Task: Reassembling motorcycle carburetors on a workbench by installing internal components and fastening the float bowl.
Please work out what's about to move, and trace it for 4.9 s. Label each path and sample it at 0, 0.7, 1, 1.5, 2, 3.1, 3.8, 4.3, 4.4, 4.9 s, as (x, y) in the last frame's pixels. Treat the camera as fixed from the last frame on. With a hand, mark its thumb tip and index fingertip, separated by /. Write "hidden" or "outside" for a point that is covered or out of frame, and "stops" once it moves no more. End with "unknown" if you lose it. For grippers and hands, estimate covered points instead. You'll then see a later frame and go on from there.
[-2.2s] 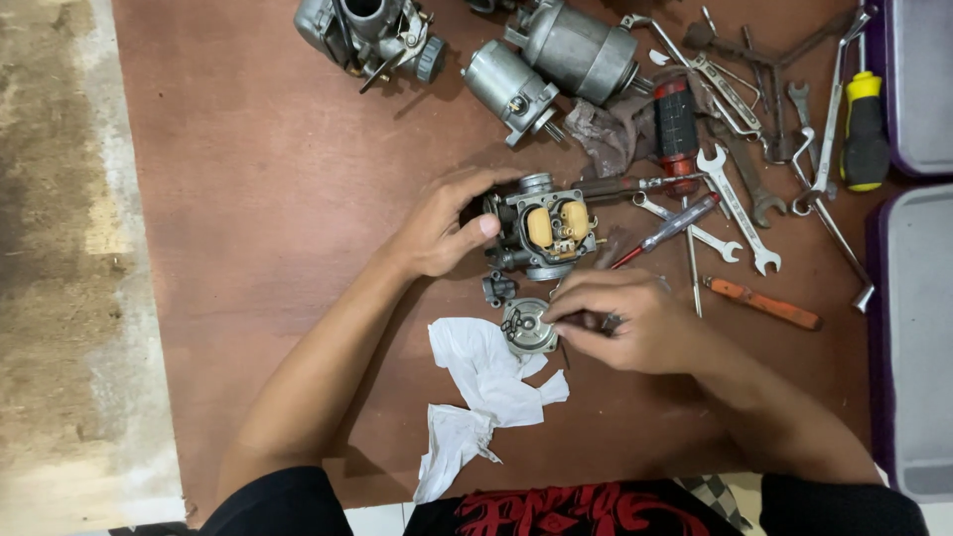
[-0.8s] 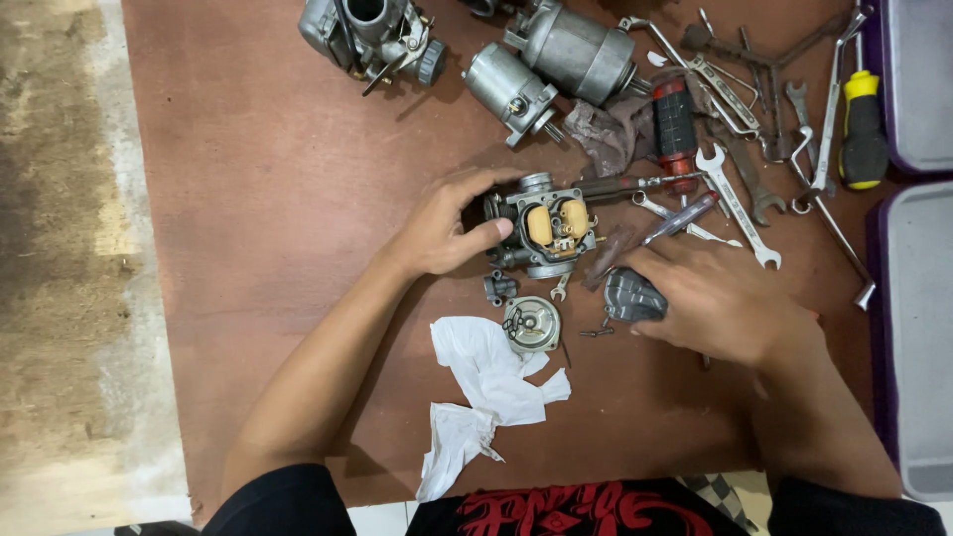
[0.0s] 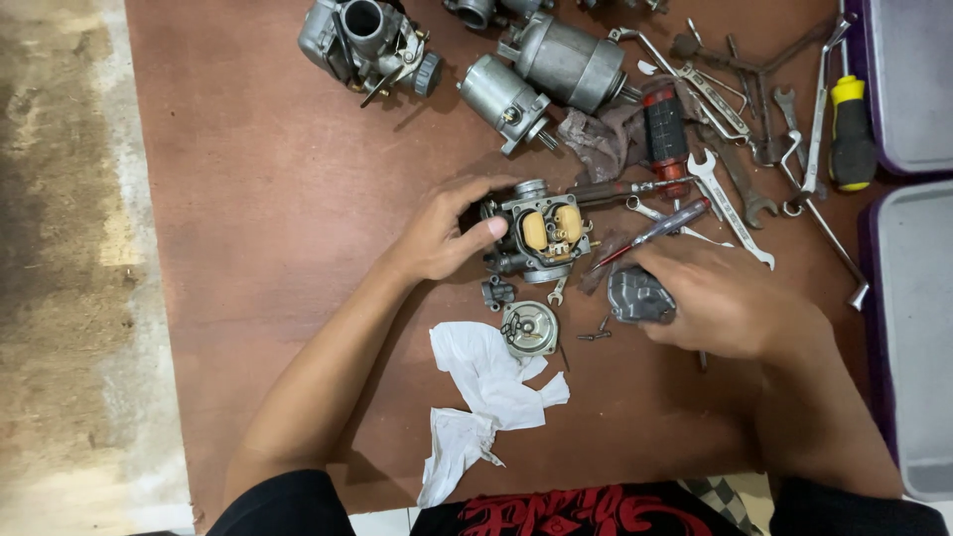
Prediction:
gray metal float bowl: (640, 295) (684, 257) (682, 256) (663, 237) (646, 231) (647, 224) (624, 291) (629, 293) (631, 300) (618, 313)
right hand: (658, 331)/(639, 265) (715, 279)/(679, 200) (713, 275)/(673, 197) (678, 275)/(669, 181) (647, 274)/(646, 179) (646, 252)/(664, 167) (614, 303)/(584, 236) (618, 303)/(595, 237) (619, 312)/(592, 245) (601, 323)/(576, 261)

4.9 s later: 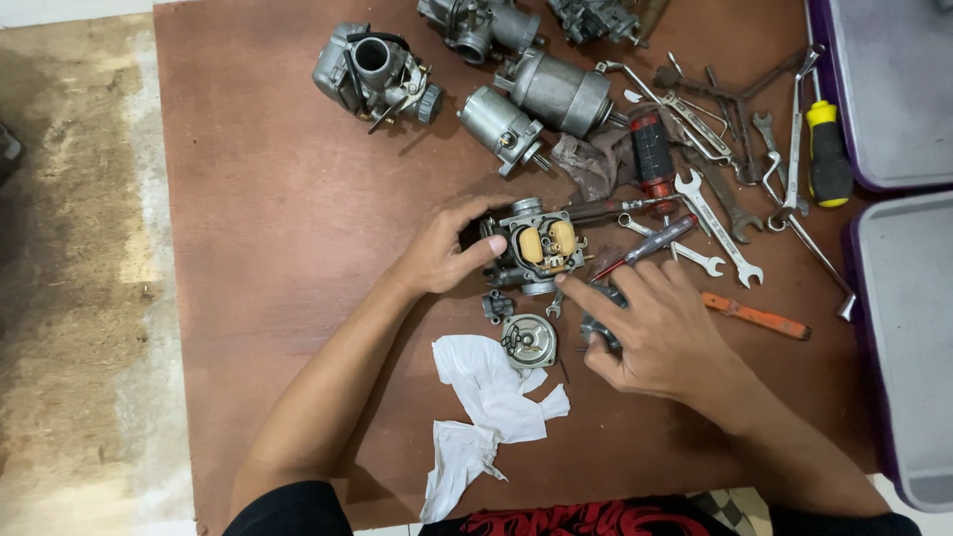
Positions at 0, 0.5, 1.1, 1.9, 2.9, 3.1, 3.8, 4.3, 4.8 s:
gray metal float bowl: (602, 317) (616, 319) (611, 317) (599, 318) (595, 319) (595, 319) (626, 276) (584, 235) (551, 251)
right hand: (592, 336)/(566, 278) (611, 337)/(582, 268) (602, 335)/(579, 272) (589, 342)/(556, 282) (585, 338)/(553, 276) (585, 343)/(550, 279) (623, 307)/(639, 229) (594, 263)/(601, 203) (569, 277)/(565, 230)

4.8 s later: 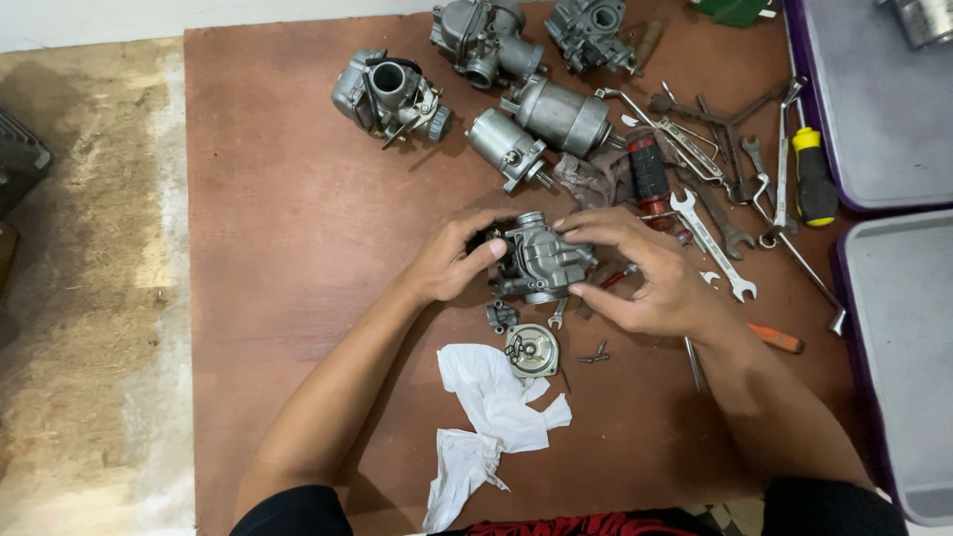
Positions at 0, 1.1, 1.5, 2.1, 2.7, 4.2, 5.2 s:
carburetor body with yellow floats: (536, 259) (536, 259) (535, 255) (536, 255) (536, 256) (529, 258) (518, 272)
gray metal float bowl: (554, 259) (553, 261) (551, 259) (550, 257) (551, 257) (538, 256) (517, 270)
left hand: (502, 246)/(516, 221) (504, 246)/(518, 219) (509, 252)/(515, 219) (513, 257)/(519, 214) (517, 256)/(523, 213) (482, 223)/(512, 210) (479, 246)/(516, 196)
right hand: (571, 285)/(567, 239) (569, 285)/(572, 247) (570, 287)/(572, 252) (570, 286)/(568, 248) (569, 282)/(568, 244) (606, 274)/(563, 249) (546, 300)/(519, 255)

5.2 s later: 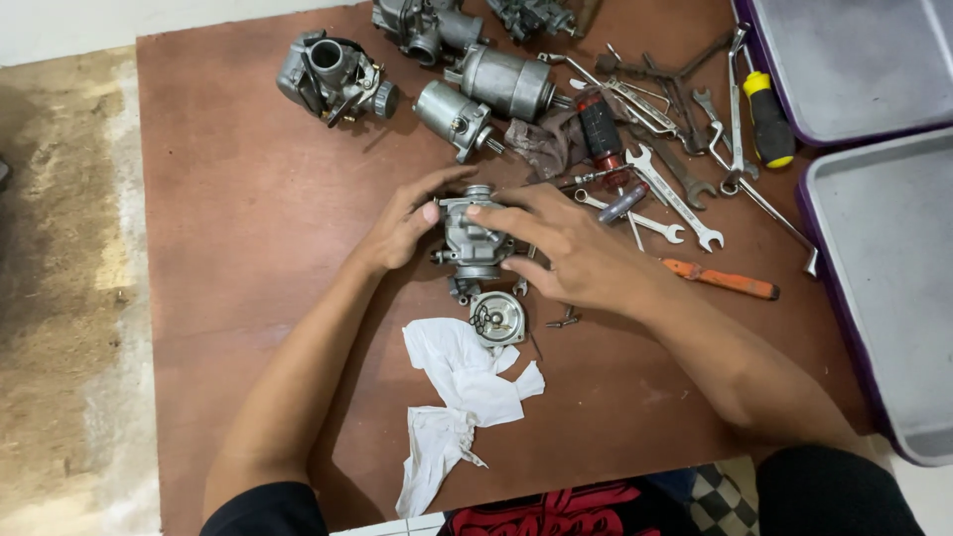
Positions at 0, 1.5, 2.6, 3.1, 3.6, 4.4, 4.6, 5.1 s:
carburetor body with yellow floats: (476, 235) (473, 234) (480, 206) (478, 197) (476, 190) stops
gray metal float bowl: (475, 234) (462, 231) (484, 203) (492, 227) (494, 220) stops
left hand: (433, 211)/(474, 167) (436, 263)/(472, 185) (490, 241)/(474, 166) (495, 257)/(463, 187) (502, 248)/(462, 184) stops
right hand: (506, 260)/(470, 212) (490, 272)/(492, 170) (507, 227)/(499, 170) (517, 261)/(502, 167) (525, 252)/(499, 175) (511, 250)/(497, 165) stops

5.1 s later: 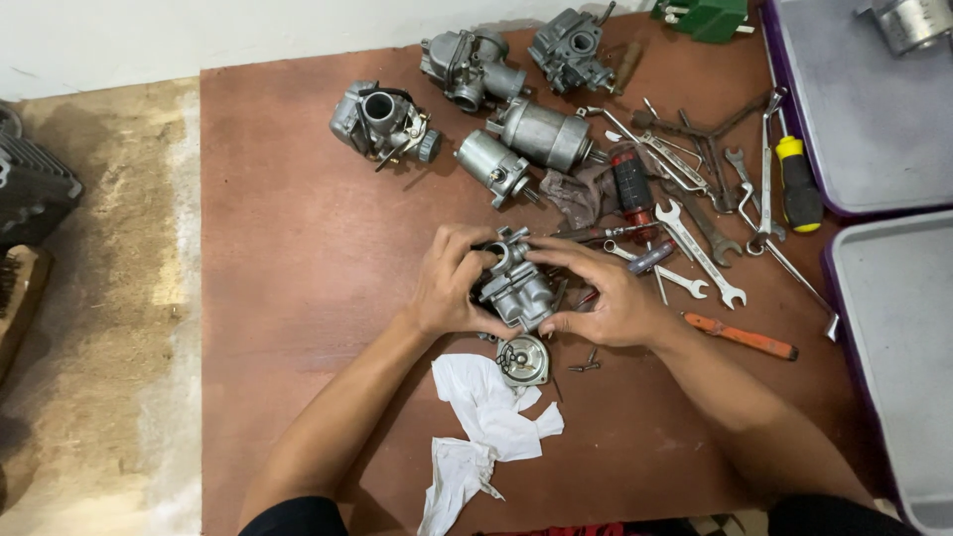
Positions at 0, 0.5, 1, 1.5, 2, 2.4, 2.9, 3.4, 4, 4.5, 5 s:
gray metal float bowl: (521, 298) (522, 290) (521, 290) (514, 291) (512, 290) (504, 267) (506, 269) (503, 264) stops
left hand: (531, 324)/(496, 261) (535, 316)/(504, 250) (533, 319)/(505, 246) (526, 319)/(498, 248) (530, 314)/(498, 247) (507, 296)/(495, 234) (503, 276)/(501, 231) (496, 273)/(498, 226) (490, 273)/(495, 228) stops
right hand: (539, 334)/(531, 257) (538, 327)/(532, 252) (540, 319)/(533, 251) (537, 325)/(527, 253) (538, 322)/(526, 250) (532, 284)/(525, 245) (530, 267)/(529, 248) (571, 272)/(556, 245) (600, 356)/(594, 353) (616, 359)/(609, 350) (612, 362)/(605, 352)

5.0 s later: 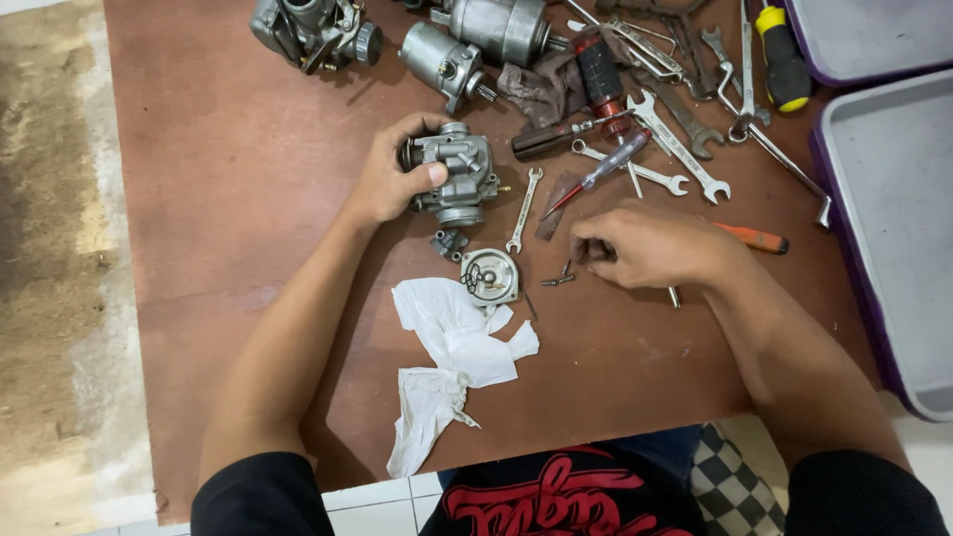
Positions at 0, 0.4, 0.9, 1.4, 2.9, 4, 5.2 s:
small dark screw: (566, 268) (566, 268) (566, 268) (566, 268) (568, 264) (488, 216) hidden
right hand: (596, 269)/(588, 259) (585, 262)/(564, 262) (583, 255)/(559, 251) (584, 259)/(564, 258) (580, 264)/(566, 262) (501, 209)/(495, 205) (423, 189)/(426, 191)

